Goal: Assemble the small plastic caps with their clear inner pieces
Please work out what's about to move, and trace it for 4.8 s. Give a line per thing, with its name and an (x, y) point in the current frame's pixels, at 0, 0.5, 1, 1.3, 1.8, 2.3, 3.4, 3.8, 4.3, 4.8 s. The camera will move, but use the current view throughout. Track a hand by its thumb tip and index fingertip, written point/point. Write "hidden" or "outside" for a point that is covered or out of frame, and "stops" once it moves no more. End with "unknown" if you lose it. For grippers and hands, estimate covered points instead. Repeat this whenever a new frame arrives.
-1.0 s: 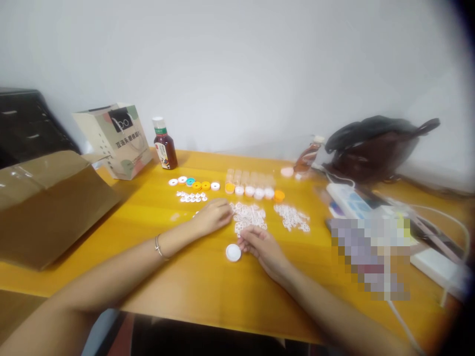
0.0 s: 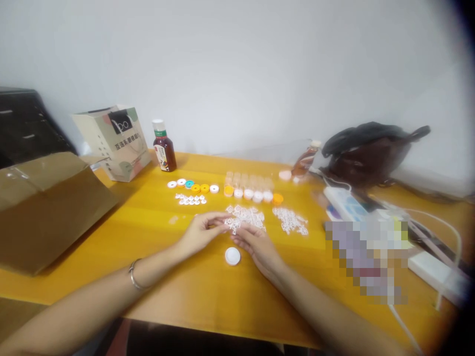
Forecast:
left hand: (228, 227)/(231, 217) (230, 232)/(234, 223) (231, 235)/(235, 226) (231, 235)/(234, 226) (231, 230)/(232, 226) (231, 230)/(233, 225) (230, 233)/(232, 230) (230, 231)/(234, 215) (230, 214)/(235, 209) (222, 216)/(228, 213)
right hand: (237, 229)/(237, 230) (237, 231)/(234, 233) (239, 230)/(234, 235) (238, 232)/(233, 233) (236, 234)/(231, 232) (236, 234)/(234, 236) (239, 235)/(237, 235) (236, 241)/(235, 229) (237, 237)/(239, 233) (238, 236)/(241, 232)

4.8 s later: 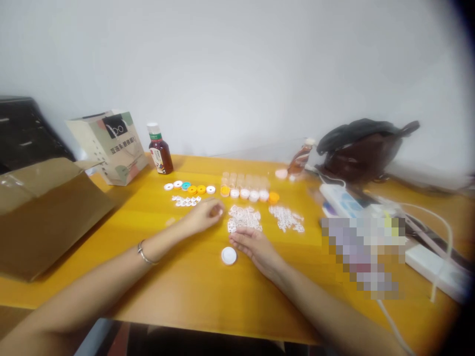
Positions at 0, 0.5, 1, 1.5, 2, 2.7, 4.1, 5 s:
small clear inner piece: (232, 228) (231, 228) (229, 232) (228, 234) (228, 234) (231, 229) (230, 225) (224, 220)
small clear inner piece: (231, 225) (230, 226) (229, 231) (228, 233) (228, 233) (230, 227) (230, 224) (223, 219)
small clear inner piece: (220, 212) (223, 224) (226, 229) (226, 232) (226, 231) (229, 224) (229, 223) (222, 218)
left hand: (218, 216)/(224, 213) (223, 227)/(225, 221) (223, 231)/(234, 227) (221, 229)/(234, 231) (223, 231)/(234, 231) (226, 228)/(232, 219) (231, 227)/(231, 216) (224, 219)/(223, 214)
right hand: (233, 235)/(236, 232) (232, 235)/(234, 233) (231, 236)/(231, 234) (231, 236)/(231, 236) (232, 235)/(230, 237) (233, 232)/(232, 235) (231, 231)/(231, 233) (226, 256)/(231, 245)

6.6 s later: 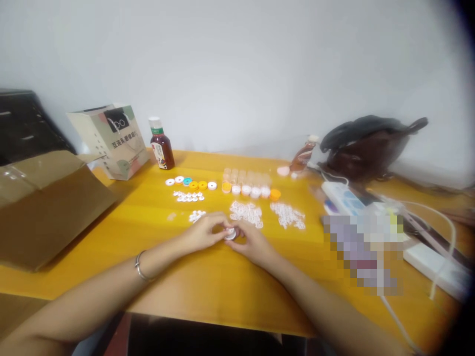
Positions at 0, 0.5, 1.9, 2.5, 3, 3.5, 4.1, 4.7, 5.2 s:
clear plastic cover: (226, 174) (226, 174) (231, 232) (229, 227) (230, 224) stops
left hand: (231, 233)/(232, 233) (227, 179)/(224, 176) (231, 237)/(236, 228) (226, 223)/(231, 215) (229, 225)/(227, 217) (230, 223)/(228, 215) (228, 218)/(235, 210) (224, 213)/(235, 209) (226, 216)/(230, 214)
right hand: (229, 241)/(227, 231) (230, 243)/(230, 235) (228, 244)/(230, 238) (228, 238)/(226, 229) (228, 237)/(228, 228) (227, 234)/(232, 229) (232, 229)/(227, 226) (235, 229)/(225, 226) (231, 232)/(224, 224)

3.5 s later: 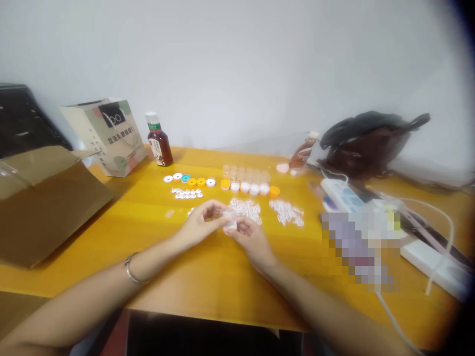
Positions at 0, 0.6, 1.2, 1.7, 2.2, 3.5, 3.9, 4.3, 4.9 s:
left hand: (228, 220)/(226, 212) (226, 215)/(233, 207) (222, 211)/(233, 206) (224, 213)/(228, 211) (226, 217)/(226, 202) (229, 224)/(232, 216) (229, 231)/(237, 216) (229, 229)/(234, 219) (229, 230)/(241, 220)
right hand: (225, 231)/(230, 226) (231, 226)/(225, 223) (233, 227)/(223, 223) (229, 229)/(222, 221) (230, 229)/(227, 218) (231, 235)/(225, 223) (234, 233)/(227, 220) (236, 226)/(223, 231) (240, 229)/(225, 232)

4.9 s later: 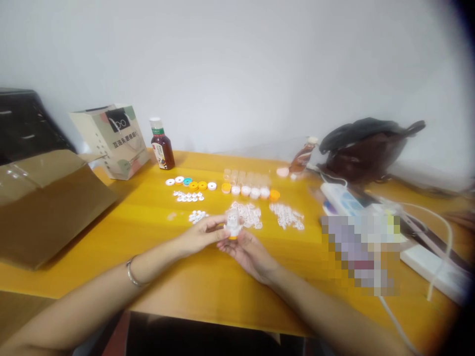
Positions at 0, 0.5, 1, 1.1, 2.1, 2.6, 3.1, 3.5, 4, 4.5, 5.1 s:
white round cap with orange base: (232, 234) (231, 228) (234, 245) (233, 239) hidden hidden (306, 191) stops
clear plastic cover: (233, 223) (232, 219) (234, 232) (234, 227) hidden hidden (307, 187) stops
small white plastic disc: (176, 194) (176, 194) (176, 194) (176, 194) (176, 194) (176, 194) (176, 194) (175, 192) (174, 189) (224, 243) (224, 243)
left hand: (230, 232)/(242, 222) (232, 229)/(237, 227) (228, 240)/(241, 242) (229, 235)/(240, 235) unknown
right hand: (241, 231)/(226, 234) (235, 230)/(227, 230) (242, 245)/(225, 242) (240, 237)/(227, 234) unknown

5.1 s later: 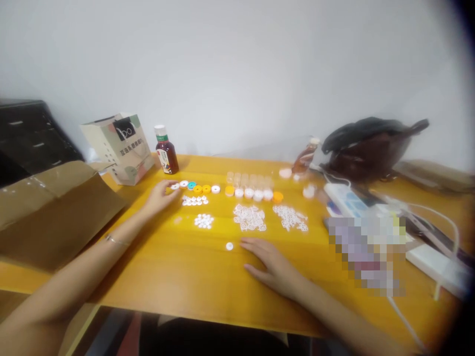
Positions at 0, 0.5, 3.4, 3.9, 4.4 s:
white disc with center hole: (174, 186) (173, 181) (229, 247) stops
left hand: (181, 190)/(179, 184) (176, 184)/(173, 176) unknown
right hand: (248, 266)/(239, 247) (231, 249)/(231, 240) (234, 252)/(235, 244) (235, 252)/(235, 245) (233, 257)/(234, 241)

